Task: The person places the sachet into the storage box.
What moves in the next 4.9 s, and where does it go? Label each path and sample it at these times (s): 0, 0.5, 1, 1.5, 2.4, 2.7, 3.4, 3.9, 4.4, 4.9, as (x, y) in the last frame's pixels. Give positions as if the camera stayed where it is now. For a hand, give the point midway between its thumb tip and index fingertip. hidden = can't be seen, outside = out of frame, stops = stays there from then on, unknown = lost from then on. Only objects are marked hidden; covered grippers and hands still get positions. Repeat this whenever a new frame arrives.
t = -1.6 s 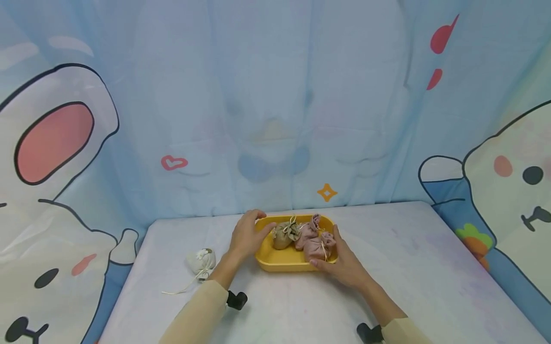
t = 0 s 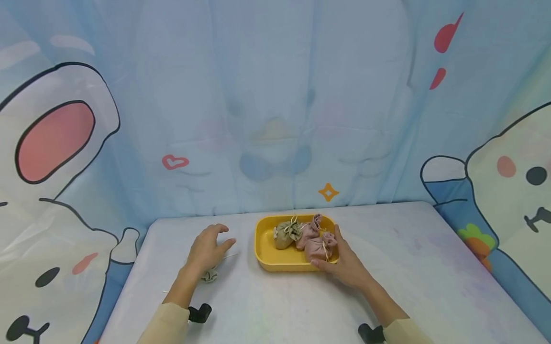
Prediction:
white drawstring sachet: (208, 272) (208, 272) (208, 272) (206, 264) (207, 261) (208, 260) (205, 255) (209, 250) (215, 246) (224, 241)
left hand: (249, 233) (235, 235) (230, 244) (230, 252) (231, 260) (230, 258) (226, 250) (228, 245) (235, 242) (245, 237)

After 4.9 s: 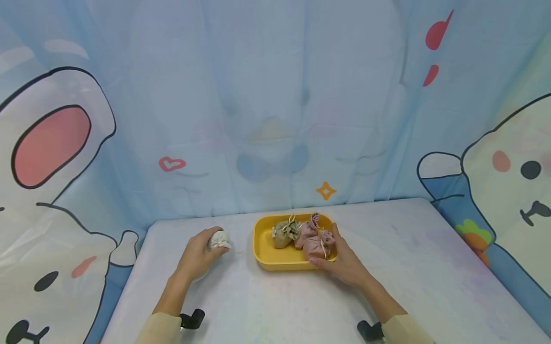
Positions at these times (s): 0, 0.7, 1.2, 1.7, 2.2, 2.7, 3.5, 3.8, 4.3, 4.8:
white drawstring sachet: (220, 241) (233, 235) (245, 233) (254, 233) (265, 235) (274, 239) (284, 247) (287, 249) stops
left hand: (243, 237) (257, 231) (269, 230) (278, 229) (287, 230) (296, 236) (307, 244) stops

